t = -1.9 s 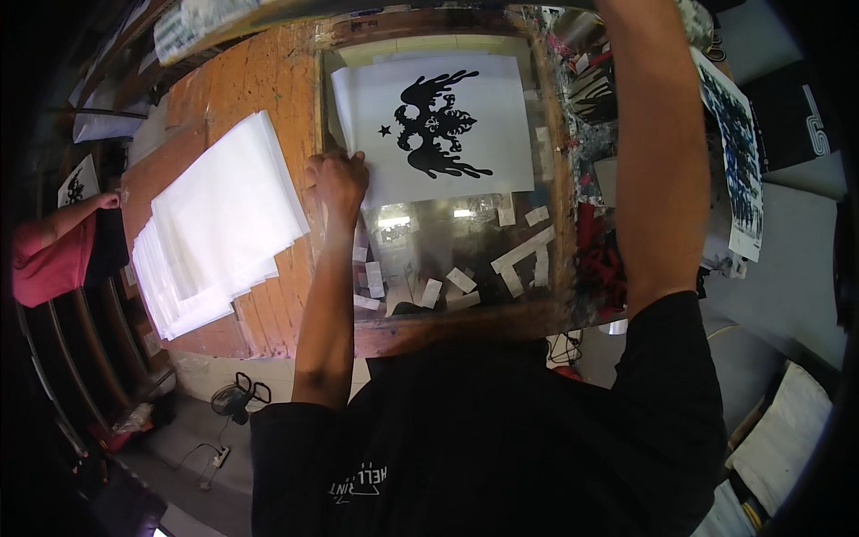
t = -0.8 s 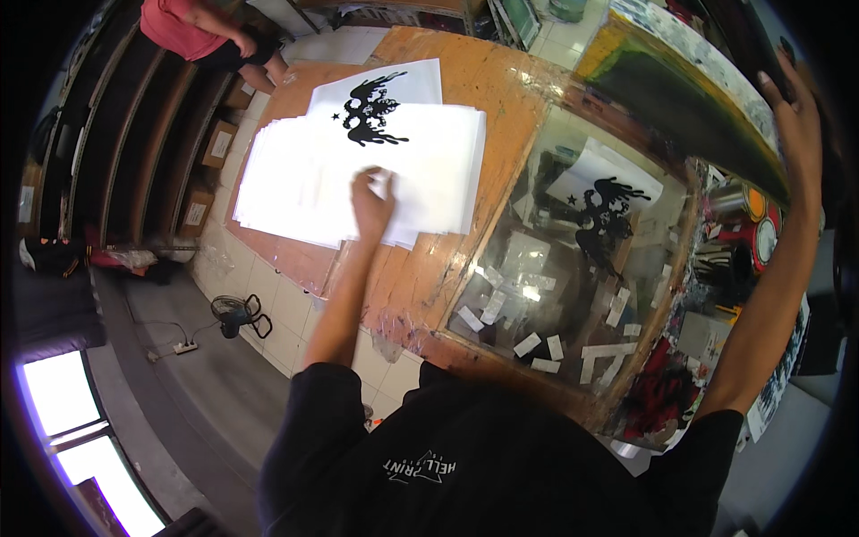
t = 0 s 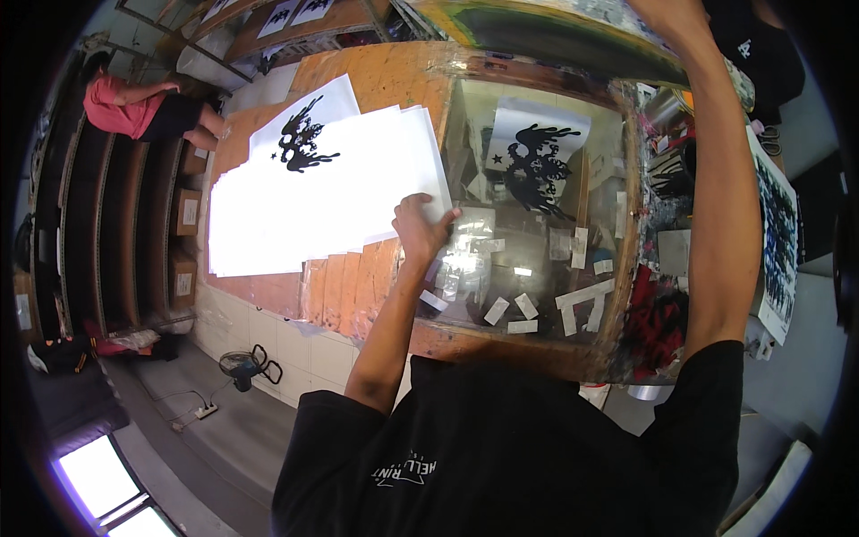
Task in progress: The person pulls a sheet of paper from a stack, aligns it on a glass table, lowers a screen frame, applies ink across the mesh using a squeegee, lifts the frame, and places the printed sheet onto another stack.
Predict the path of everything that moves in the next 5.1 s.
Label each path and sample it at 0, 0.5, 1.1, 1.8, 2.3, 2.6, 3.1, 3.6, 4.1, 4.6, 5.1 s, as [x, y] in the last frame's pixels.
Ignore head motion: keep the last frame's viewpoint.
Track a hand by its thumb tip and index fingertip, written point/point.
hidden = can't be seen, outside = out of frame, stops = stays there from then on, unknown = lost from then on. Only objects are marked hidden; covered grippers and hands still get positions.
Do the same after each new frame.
hinged screen printing frame: [570, 34] [572, 37] [560, 30] [551, 31] [535, 33] [549, 26] [546, 26] [535, 141] [531, 164] stops
wooden squeegee: hidden hidden hidden hidden outside outside outside [550, 170] [533, 93] [535, 236] [529, 236]
white paper sheet: [376, 181] [427, 189] [543, 163] [530, 166] [521, 168] [523, 179] stops
left hand: [448, 211]/[431, 208] [492, 210]/[482, 198] [581, 192]/[574, 161] unknown
right hand: outside outside outside outside outside outside outside [579, 198]/[560, 161] [532, 108]/[515, 83] [528, 255]/[511, 220] [529, 259]/[512, 229]

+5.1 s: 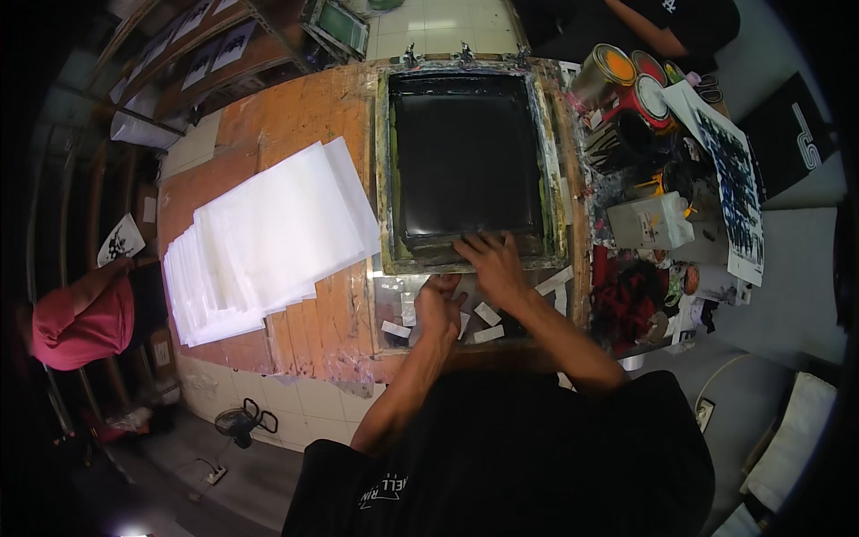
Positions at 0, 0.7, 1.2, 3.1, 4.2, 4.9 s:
hinged screen printing frame: [467, 168] [464, 167] [471, 152] [462, 36] hidden [448, 46]
wooden squeegee: [476, 244] [465, 131] [465, 156] hidden hidden hidden
white paper sheet: [295, 222] [295, 222] [295, 222] [345, 222] [477, 177] [476, 176]
left hand: [444, 280]/[444, 268] [443, 288]/[438, 276] [421, 252]/[423, 250] [409, 222]/[400, 217] [511, 229]/[495, 197] [506, 231]/[492, 200]
right hand: [482, 267]/[459, 241] [467, 146]/[449, 129] [516, 175]/[489, 139] outside unknown

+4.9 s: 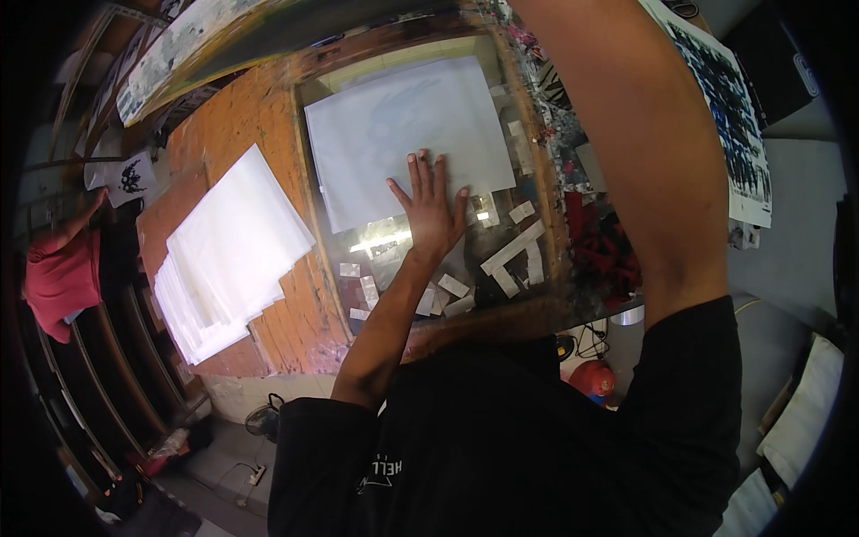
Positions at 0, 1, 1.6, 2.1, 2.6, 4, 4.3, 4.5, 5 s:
hinged screen printing frame: [289, 27] [407, 133] [411, 133] [409, 128] [406, 130] hidden hidden outside outside
wooden squeegee: hidden [387, 43] [426, 217] [425, 216] [395, 95] hidden hidden hidden hidden
white paper sheet: [408, 141] hidden hidden hidden hidden [320, 146] [258, 157] [207, 197] [135, 250]
left hand: [462, 191]/[439, 160] [395, 252]/[400, 255] [401, 257]/[403, 246] [403, 259]/[404, 244] [405, 263]/[404, 248] [352, 156]/[364, 158] [251, 193]/[262, 195] [215, 235]/[218, 242] [349, 230]/[319, 221]
right hand: outside [392, 61]/[370, 46] [429, 239]/[405, 213] [433, 239]/[409, 215] [396, 112]/[375, 96] unknown

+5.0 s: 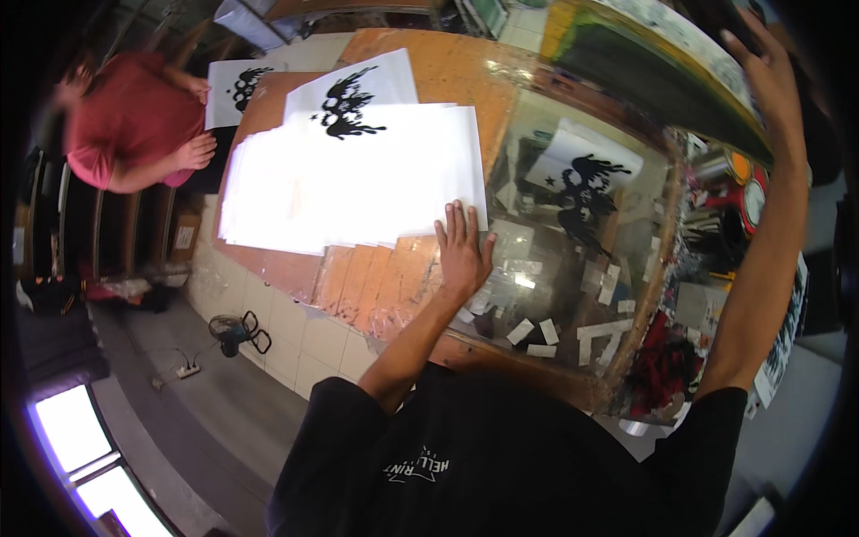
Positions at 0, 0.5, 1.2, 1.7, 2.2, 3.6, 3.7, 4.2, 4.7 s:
hinged screen printing frame: [660, 74] [671, 90] [647, 77] [660, 87] [662, 90] [578, 188] [579, 188] [584, 194] [584, 193]
wooden squeegee: hidden hidden hidden hidden hidden [589, 137] [584, 172] [568, 256] [568, 243]
white paper sheet: [409, 172] [444, 184] [615, 213] [649, 215] [638, 214] hidden hidden hidden hidden
left hand: [485, 233]/[464, 206] [492, 226]/[477, 208] [592, 238]/[589, 200] [601, 254]/[599, 217] [597, 264]/[595, 228] [528, 287]/[524, 285] [529, 288]/[526, 285] [522, 279]/[527, 273] [523, 292]/[524, 283]
right hand: [726, 34]/[723, 8] [720, 48]/[713, 28] [707, 43]/[692, 16] [720, 44]/[709, 27] [728, 54]/[717, 37] [587, 155]/[576, 125] [580, 190]/[571, 159] [565, 268]/[558, 242] [562, 256]/[556, 227]

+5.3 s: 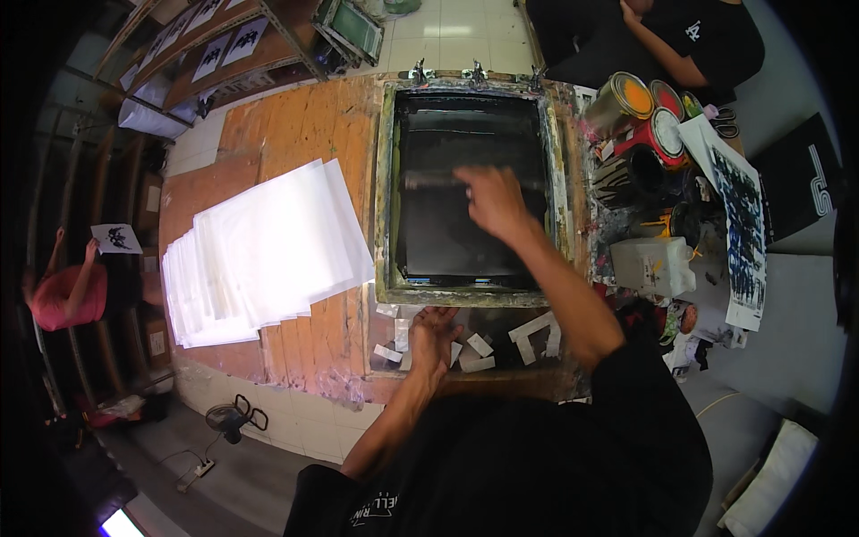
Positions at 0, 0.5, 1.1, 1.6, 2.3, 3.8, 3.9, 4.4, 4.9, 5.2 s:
hinged screen printing frame: [472, 191] [491, 178] [496, 50] [464, 19] [467, 51] [468, 67] [458, 62] [510, 165] [472, 194] [467, 195]
wooden squeegee: [474, 179] [476, 179] [494, 24] outside outside hidden hidden [510, 128] [472, 116] [470, 152]
white paper sheet: hidden hidden [498, 200] [285, 199] [179, 242] stops
white paper sheet: [291, 239] [291, 239] [291, 239] [291, 239] [280, 259] [477, 206] [475, 206] [458, 245] hidden hidden
left hand: [441, 316]/[439, 301] [416, 275]/[421, 272] [435, 212]/[442, 215] [261, 219]/[262, 226] [371, 249]/[361, 244] [513, 260]/[503, 225] [513, 260]/[503, 225] [483, 279]/[456, 234] [443, 301]/[444, 304] [447, 309]/[445, 306]
right hand: [476, 199]/[458, 176] [512, 207]/[489, 167] outside outside outside outside outside [508, 147]/[480, 91] [479, 135]/[461, 113] [472, 169]/[452, 143]

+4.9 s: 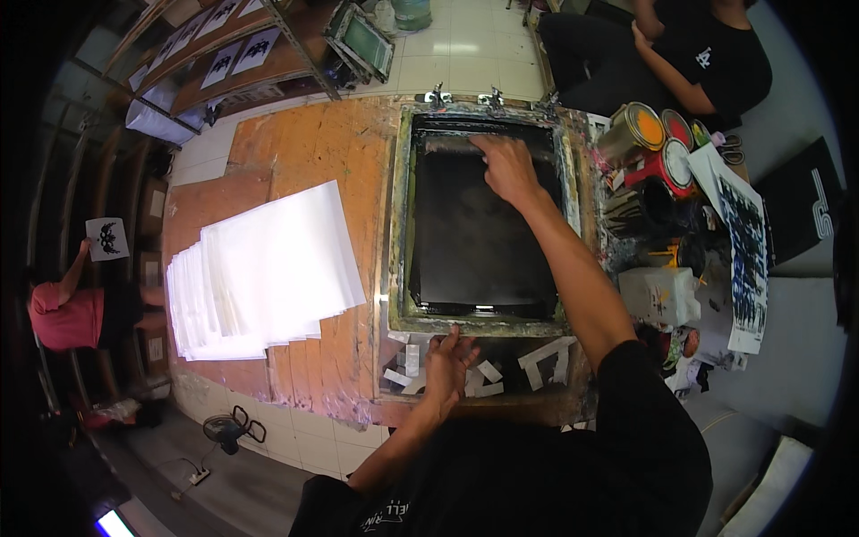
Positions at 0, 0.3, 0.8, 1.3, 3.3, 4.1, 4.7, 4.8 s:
hinged screen printing frame: [483, 222] [479, 222] [485, 222] [487, 221] [549, 99] [510, 86] [507, 103] [522, 104]
wooden squeegee: [486, 144] [482, 180] [486, 296] [483, 289] hidden hidden hidden hidden
white paper sheet: hidden hidden hidden hidden [407, 223] [231, 257] stops
white paper sheet: [289, 258] [289, 258] [289, 258] [289, 258] [289, 258] [323, 264] [385, 266] [422, 246]
left hand: [453, 328]/[454, 330] [457, 336]/[455, 331] [450, 329]/[452, 320] [454, 340]/[451, 332] [333, 227]/[334, 234] [405, 292]/[381, 278] [427, 268]/[406, 250] [468, 260]/[451, 233]
right hand: [492, 163]/[475, 140] [484, 196]/[464, 170] [487, 310]/[472, 284] [483, 304]/[468, 276] outside outside [569, 18]/outside [588, 26]/outside

